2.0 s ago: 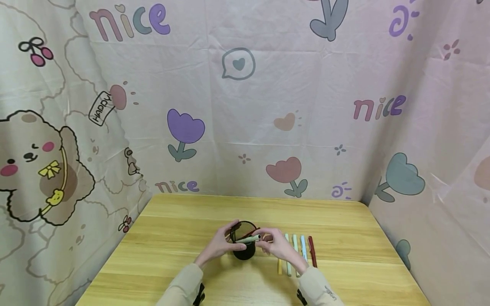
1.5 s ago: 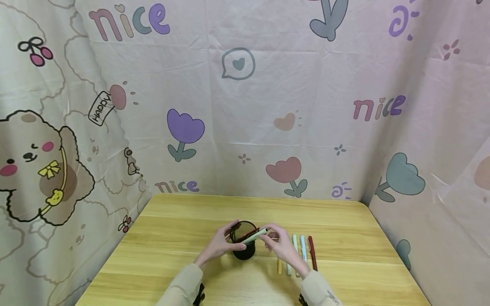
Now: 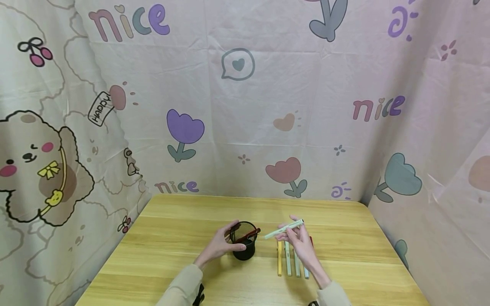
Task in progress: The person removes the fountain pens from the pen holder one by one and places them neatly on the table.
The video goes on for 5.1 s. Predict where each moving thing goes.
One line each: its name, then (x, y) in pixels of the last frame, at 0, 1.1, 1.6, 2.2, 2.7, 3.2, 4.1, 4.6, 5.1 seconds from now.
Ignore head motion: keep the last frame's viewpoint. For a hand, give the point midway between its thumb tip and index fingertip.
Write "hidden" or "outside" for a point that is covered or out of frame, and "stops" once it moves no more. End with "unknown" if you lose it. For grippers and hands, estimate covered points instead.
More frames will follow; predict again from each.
light green fountain pen: (284, 229) (310, 239) (318, 245) (323, 255) stops
right hand: (284, 224) (305, 230) (314, 239) (317, 249) stops

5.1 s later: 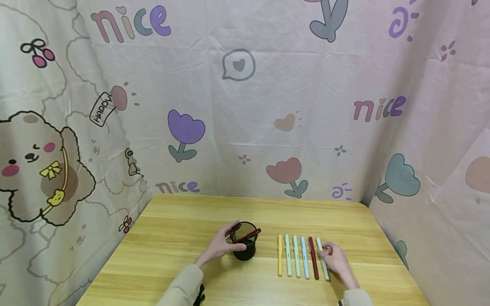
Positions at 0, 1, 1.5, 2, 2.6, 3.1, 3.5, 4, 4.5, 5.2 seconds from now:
dark red fountain pen: (249, 235) (249, 235) (249, 235) (248, 237) (249, 237) (254, 235) (262, 230) (275, 225) (281, 225) (301, 234)
right hand: (318, 252) (305, 241) (256, 232) (247, 236) (248, 236) (255, 230) (265, 224) (280, 218) (280, 220) (297, 222)

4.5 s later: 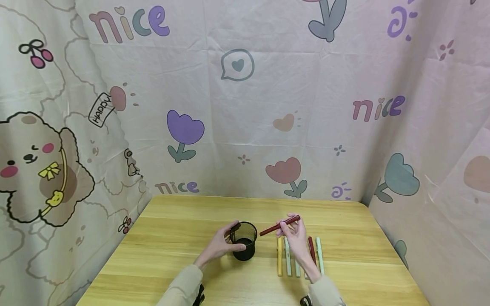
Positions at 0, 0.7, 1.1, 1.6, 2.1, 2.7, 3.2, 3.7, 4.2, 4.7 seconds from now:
dark red fountain pen: (280, 225) (300, 233) (311, 237) (322, 242) (329, 248) (332, 257) stops
right hand: (279, 220) (297, 222) (305, 230) (316, 237) (324, 241) (328, 255) stops

